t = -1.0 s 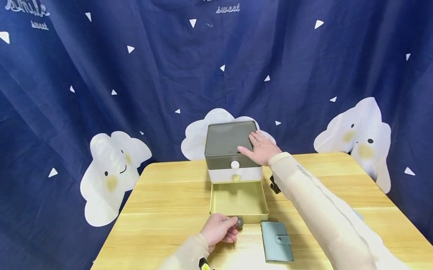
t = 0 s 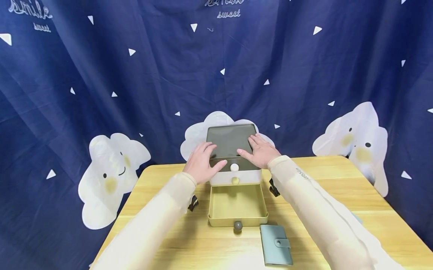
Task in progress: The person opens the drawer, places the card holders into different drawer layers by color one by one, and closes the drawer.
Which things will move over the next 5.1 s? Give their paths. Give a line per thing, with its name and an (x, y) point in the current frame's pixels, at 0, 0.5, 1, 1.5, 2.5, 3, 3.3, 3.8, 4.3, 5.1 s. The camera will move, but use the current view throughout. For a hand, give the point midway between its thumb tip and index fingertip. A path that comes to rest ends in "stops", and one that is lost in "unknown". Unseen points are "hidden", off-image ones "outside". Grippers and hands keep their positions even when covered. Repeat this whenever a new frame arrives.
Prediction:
left hand: (220, 154) (217, 144) stops

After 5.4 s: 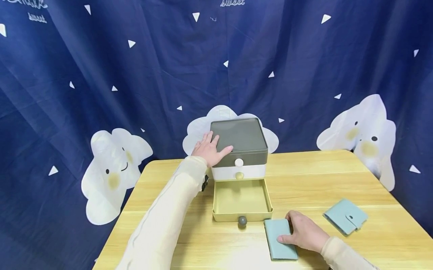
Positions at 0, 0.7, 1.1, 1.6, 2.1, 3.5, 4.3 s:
light blue card holder: (281, 239) (283, 235) (283, 237) (284, 238) (285, 237) (268, 201) (244, 197)
right hand: (281, 233) (282, 225) (286, 229) (288, 230) (289, 228) (274, 194) (249, 191)

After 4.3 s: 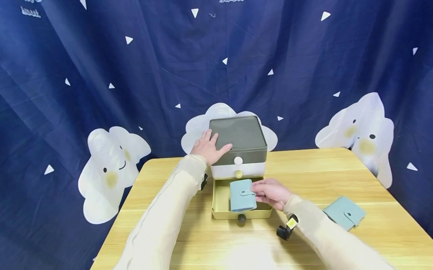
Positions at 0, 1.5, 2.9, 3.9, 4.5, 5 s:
light blue card holder: (243, 195) (225, 195) stops
light blue card holder: (344, 214) (344, 214) (344, 214) (344, 214) (340, 217) (331, 212)
right hand: (248, 189) (231, 191) (298, 174) (361, 207) (357, 216) (336, 201)

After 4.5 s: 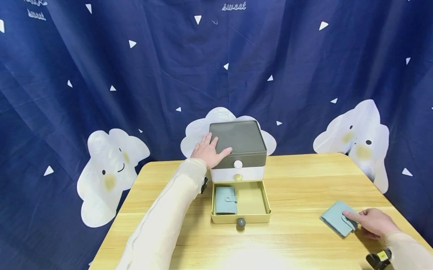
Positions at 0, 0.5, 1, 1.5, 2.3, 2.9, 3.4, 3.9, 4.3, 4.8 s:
light blue card holder: (340, 218) (330, 214) (328, 213) (328, 212) (327, 210) (321, 202) (297, 195) (272, 193) (255, 195) (250, 196)
right hand: (355, 219) (334, 205) (334, 214) (332, 213) (332, 207) (328, 197) (304, 189) (276, 188) (258, 190) (252, 194)

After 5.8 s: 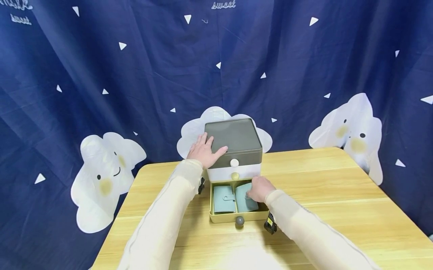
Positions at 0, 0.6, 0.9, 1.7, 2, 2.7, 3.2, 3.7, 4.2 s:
yellow drawer with dark knob: (239, 202) (239, 202) (239, 202) (238, 202) (238, 202) (238, 199) (236, 193) (235, 188) (235, 185)
right hand: (249, 193) (246, 194) (248, 206) (240, 229) (236, 229) (235, 223) (233, 210) (233, 197) (232, 193)

